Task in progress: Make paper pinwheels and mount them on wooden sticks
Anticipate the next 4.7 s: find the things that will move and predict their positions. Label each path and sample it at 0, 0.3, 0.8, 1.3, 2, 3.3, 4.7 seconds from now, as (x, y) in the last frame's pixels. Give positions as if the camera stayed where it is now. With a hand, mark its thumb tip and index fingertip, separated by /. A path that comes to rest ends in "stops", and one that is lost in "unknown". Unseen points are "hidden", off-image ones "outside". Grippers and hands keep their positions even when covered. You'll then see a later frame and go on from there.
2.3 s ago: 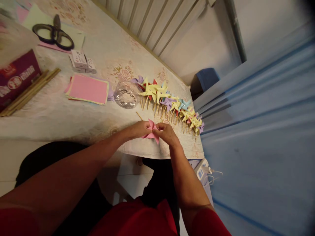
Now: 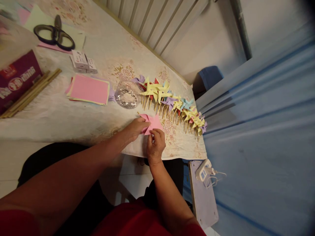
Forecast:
pink paper pinwheel: (152, 124) (151, 123) (152, 122) (151, 123) (151, 123) (151, 123) (152, 133)
right hand: (153, 135)/(149, 131) (155, 131)/(151, 130) (155, 128)/(154, 129) (154, 128)/(153, 128) (154, 128)/(152, 128) (154, 127)/(153, 128) (153, 133)/(153, 130)

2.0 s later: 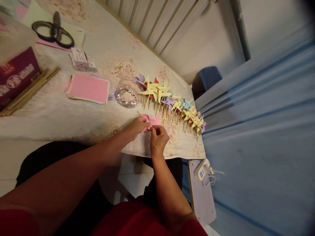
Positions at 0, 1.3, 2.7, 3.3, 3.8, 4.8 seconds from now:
pink paper pinwheel: (151, 122) (151, 122) (152, 132) (153, 132) (153, 126) (151, 122)
right hand: (154, 128)/(152, 127) (154, 127)/(153, 128) (153, 132)/(153, 130) (154, 131)/(156, 133) (154, 126)/(155, 128) (156, 135)/(156, 131)

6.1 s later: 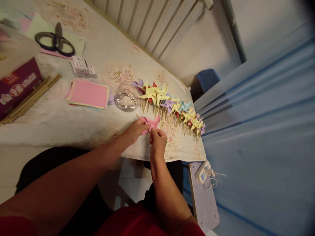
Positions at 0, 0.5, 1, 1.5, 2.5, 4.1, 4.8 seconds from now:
pink paper pinwheel: (151, 124) (151, 124) (151, 124) (152, 124) (139, 121) (141, 125) hidden
left hand: (152, 127)/(149, 128) (153, 127)/(150, 129) (153, 128)/(150, 129) (154, 128)/(150, 130) (139, 123)/(134, 128) (148, 127)/(146, 126) unknown

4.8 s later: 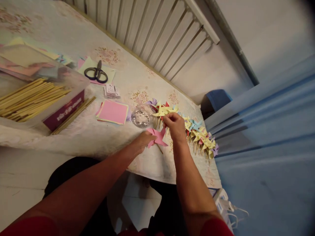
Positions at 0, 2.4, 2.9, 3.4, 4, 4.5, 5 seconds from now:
small metal pin: (162, 118) hidden (164, 140) (162, 140) (161, 140) hidden hidden
right hand: (164, 118)/(164, 121) (166, 160)/(163, 161) (165, 142)/(163, 143) (163, 141)/(162, 142) stops

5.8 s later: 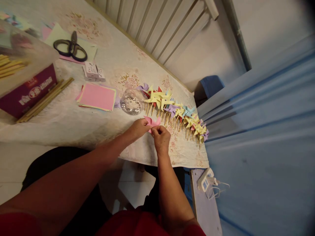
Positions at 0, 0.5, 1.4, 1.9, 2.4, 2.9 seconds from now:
pink paper pinwheel: (153, 123) (153, 124) (155, 127) (155, 127) (154, 129) (143, 129)
left hand: (151, 128)/(148, 129) (151, 127)/(147, 130) (151, 127)/(150, 128) (153, 129)/(149, 130) (154, 130)/(152, 129) (145, 131)/(141, 129)
right hand: (154, 128)/(152, 131) (153, 127)/(153, 131) (152, 128)/(154, 132) (153, 129)/(153, 131) (154, 130)/(154, 132) (168, 147)/(165, 146)

